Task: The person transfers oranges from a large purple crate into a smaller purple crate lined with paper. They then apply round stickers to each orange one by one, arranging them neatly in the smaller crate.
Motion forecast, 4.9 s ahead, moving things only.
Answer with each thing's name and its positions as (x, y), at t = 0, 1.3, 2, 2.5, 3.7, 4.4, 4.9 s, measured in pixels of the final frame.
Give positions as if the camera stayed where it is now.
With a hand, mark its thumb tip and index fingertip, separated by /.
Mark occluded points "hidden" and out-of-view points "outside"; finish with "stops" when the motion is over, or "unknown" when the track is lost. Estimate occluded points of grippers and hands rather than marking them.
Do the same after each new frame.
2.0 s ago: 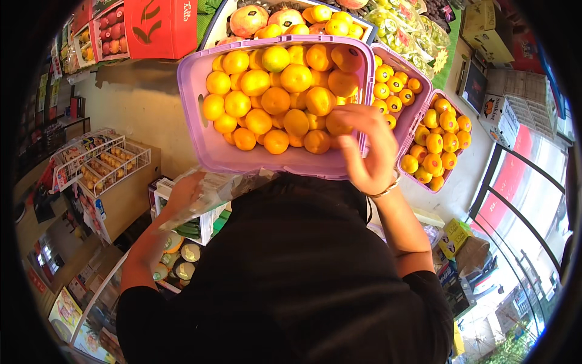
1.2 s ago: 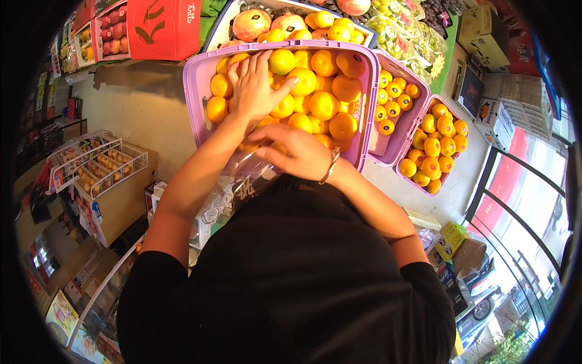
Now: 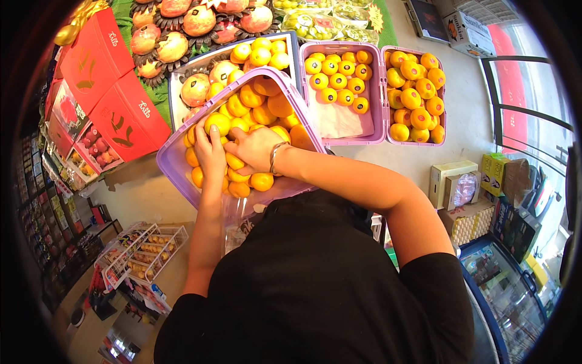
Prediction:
white sheet of round stickers: hidden hidden hidden hidden (185, 133) (194, 144) (209, 117)
large purple crate of oranges: (242, 141) (239, 156) stops
greenish orange: (217, 125) (250, 144) stops
left hand: (211, 125)/(207, 118) (225, 139)/(213, 120) (230, 127)/(220, 108) (243, 121)/(222, 111) (228, 162)/(212, 139) (207, 159)/(215, 146) (201, 167)/(176, 143)
right hand: (241, 174)/(233, 150) (220, 135)/(230, 107) (229, 122)/(231, 116) (252, 118)/(247, 120) (200, 161)/(215, 156) (210, 159)/(199, 125) (216, 125)/(238, 121)

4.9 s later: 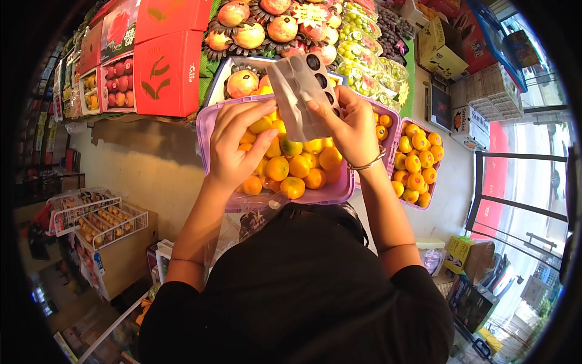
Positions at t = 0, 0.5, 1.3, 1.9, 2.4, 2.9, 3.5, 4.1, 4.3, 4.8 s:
white sheet of round stickers: (303, 96) (263, 107) (202, 107) (175, 121) (179, 117) (157, 121) (173, 114) (189, 113) (190, 109) (195, 110)
round dark sticker: hidden hidden hidden hidden (164, 99) (237, 122) hidden hidden hidden hidden
left hand: (275, 129)/(269, 96) (242, 106)/(249, 97) (199, 104)/(203, 99) (160, 106)/(176, 107) (148, 110)/(163, 106) (142, 120)/(150, 113) (154, 110)/(165, 106) (180, 100)/(189, 116) (182, 100)/(189, 117) (181, 103)/(193, 107)
right hand: (307, 104)/(320, 112) (271, 108)/(267, 111) (223, 80)/(203, 56) (160, 99)/(156, 89) (177, 94)/(177, 88) (245, 117)/(247, 120) (252, 109)/(262, 110) (192, 107)/(184, 100) (192, 104)/(186, 99) (198, 108)/(194, 105)

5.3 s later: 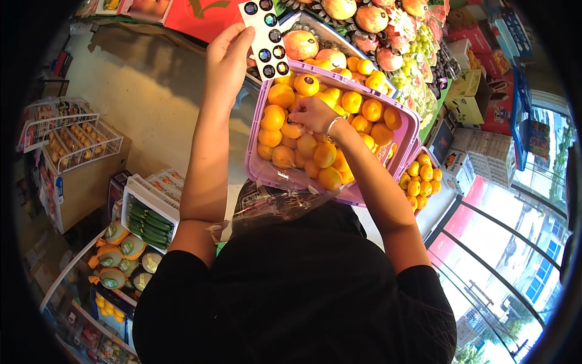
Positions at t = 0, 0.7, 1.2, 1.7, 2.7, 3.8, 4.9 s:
white sheet of round stickers: (265, 38) (290, 73) (272, 85) (259, 89) (276, 61) (318, 84) (279, 56)
round dark sticker: hidden hidden hidden (300, 67) (278, 95) stops
left hand: (251, 29)/(259, 31) (287, 53)/(294, 51) (283, 58)/(294, 57) (275, 59)/(290, 56) (276, 47)/(282, 51) (328, 64)/(329, 74) (275, 34)/(284, 38)
right hand: (290, 118)/(295, 119) (305, 56)/(311, 35) (309, 60)/(312, 51) (307, 65)/(309, 59) (322, 79)/(323, 73) (345, 77)/(353, 70) (302, 97)/(307, 93)

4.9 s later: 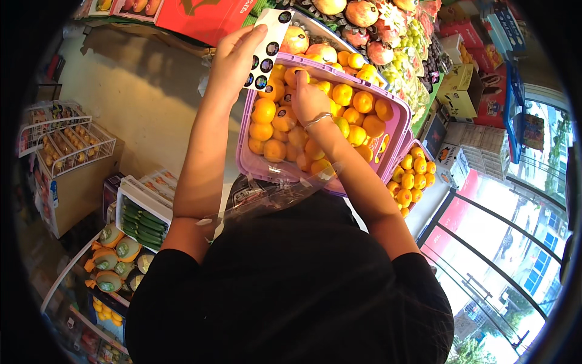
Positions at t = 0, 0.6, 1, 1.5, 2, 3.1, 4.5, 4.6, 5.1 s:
white sheet of round stickers: (267, 49) (314, 63) (316, 63) (319, 66) (316, 61) (308, 59) (287, 37) (288, 37) (303, 40)
round dark sticker: hidden hidden hidden (333, 68) (327, 69) (325, 107) stops
left hand: (264, 26)/(273, 31) (320, 59)/(314, 71) (316, 63)/(310, 75) (319, 65)/(314, 71) (317, 59)/(318, 68) (309, 50)/(301, 70) (276, 28)/(284, 42) (277, 28)/(284, 42) (296, 34)/(301, 45)
right hand: (293, 91)/(298, 88) (327, 69)/(333, 56) (329, 73)/(336, 64) (331, 70)/(339, 60) (331, 70)/(339, 63) (330, 95)/(338, 88) (317, 102)/(322, 100) (318, 102)/(323, 99) (321, 95)/(320, 81)

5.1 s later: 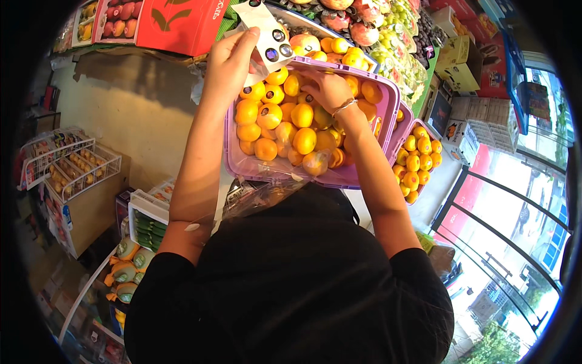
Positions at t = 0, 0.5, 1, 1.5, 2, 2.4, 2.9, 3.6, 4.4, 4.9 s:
white sheet of round stickers: (266, 36) (291, 39) (291, 31) (268, 35) (264, 31) (264, 33) (267, 33) (291, 52) (306, 61) (270, 47)
round dark sticker: hidden hidden hidden hidden (329, 99) (317, 96) (315, 90) stops
left hand: (257, 31)/(267, 41) (285, 42)/(288, 57) (289, 48)/(289, 66) (260, 32)/(270, 44) (255, 27)/(266, 42) (257, 28)/(267, 42) (262, 32)/(270, 43) (288, 56)/(291, 54) (288, 52)/(298, 51) (235, 29)/(255, 12)
right hand: (305, 86)/(302, 73) (299, 76)/(298, 60) (303, 68)/(305, 62) (333, 134)/(334, 129) (333, 102)/(335, 97) (321, 97)/(325, 97) (316, 91)/(320, 89) (326, 71)/(326, 53) (322, 80)/(328, 74) (329, 122)/(332, 116)

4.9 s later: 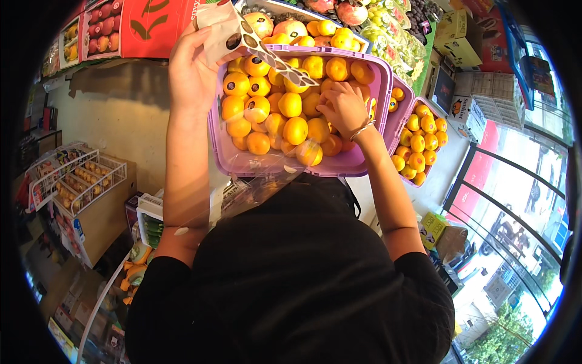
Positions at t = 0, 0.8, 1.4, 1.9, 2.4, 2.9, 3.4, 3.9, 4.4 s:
white sheet of round stickers: (241, 41) (280, 67) (287, 76) (231, 35) (246, 42) (273, 82) (262, 90) (263, 91) (263, 101)
left hand: (200, 30)/(220, 8) (255, 56)/(262, 55) (240, 39)/(257, 31) (180, 35)/(193, 20) (203, 34)/(216, 20) (239, 69)/(269, 66) (224, 53)/(276, 44) (231, 61)/(238, 67) (251, 51)/(277, 51)
right hand: (322, 109)/(325, 101) (347, 70)/(351, 57) (329, 74)/(335, 68) (316, 70)/(317, 68) (314, 67)/(326, 64) (316, 49)/(317, 29) (309, 67)/(310, 49) (307, 71)/(301, 57) (318, 81)/(323, 77)

